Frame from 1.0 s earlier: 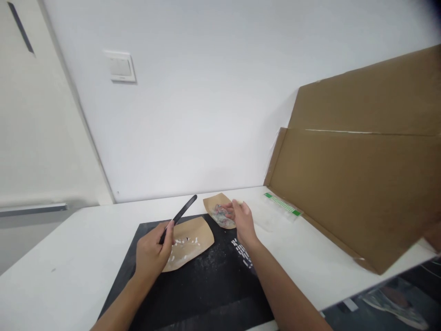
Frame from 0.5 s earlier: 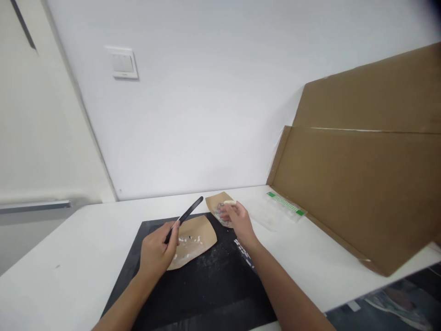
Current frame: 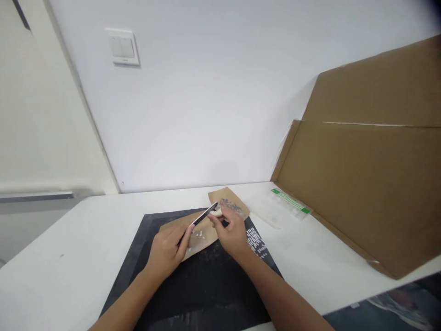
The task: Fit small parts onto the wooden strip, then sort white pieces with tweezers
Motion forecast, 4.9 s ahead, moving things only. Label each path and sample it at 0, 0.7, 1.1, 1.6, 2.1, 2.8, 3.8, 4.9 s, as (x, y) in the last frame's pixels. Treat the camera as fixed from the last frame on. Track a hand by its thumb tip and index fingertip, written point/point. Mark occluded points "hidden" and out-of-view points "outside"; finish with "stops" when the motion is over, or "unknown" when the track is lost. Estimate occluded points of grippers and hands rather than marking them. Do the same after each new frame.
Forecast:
black tweezers: (199, 220) (199, 220) (165, 197) (191, 211) (200, 220) (202, 219) (199, 218) (199, 216)
small pale wooden strip: (216, 212) (215, 214) (221, 210) (228, 204) (218, 212) (224, 205) (202, 226) (204, 219)
left hand: (191, 231)/(192, 239) (191, 232)/(190, 244) (159, 212)/(168, 214) (184, 223)/(187, 235) (193, 229)/(193, 244) (193, 231)/(192, 248) (191, 227)/(191, 242) (190, 229)/(195, 233)
right hand: (211, 215)/(214, 222) (210, 216)/(213, 223) (265, 191)/(260, 194) (221, 205)/(225, 208) (213, 213)/(217, 223) (217, 208)/(220, 215) (198, 225)/(206, 234) (202, 220)/(208, 230)

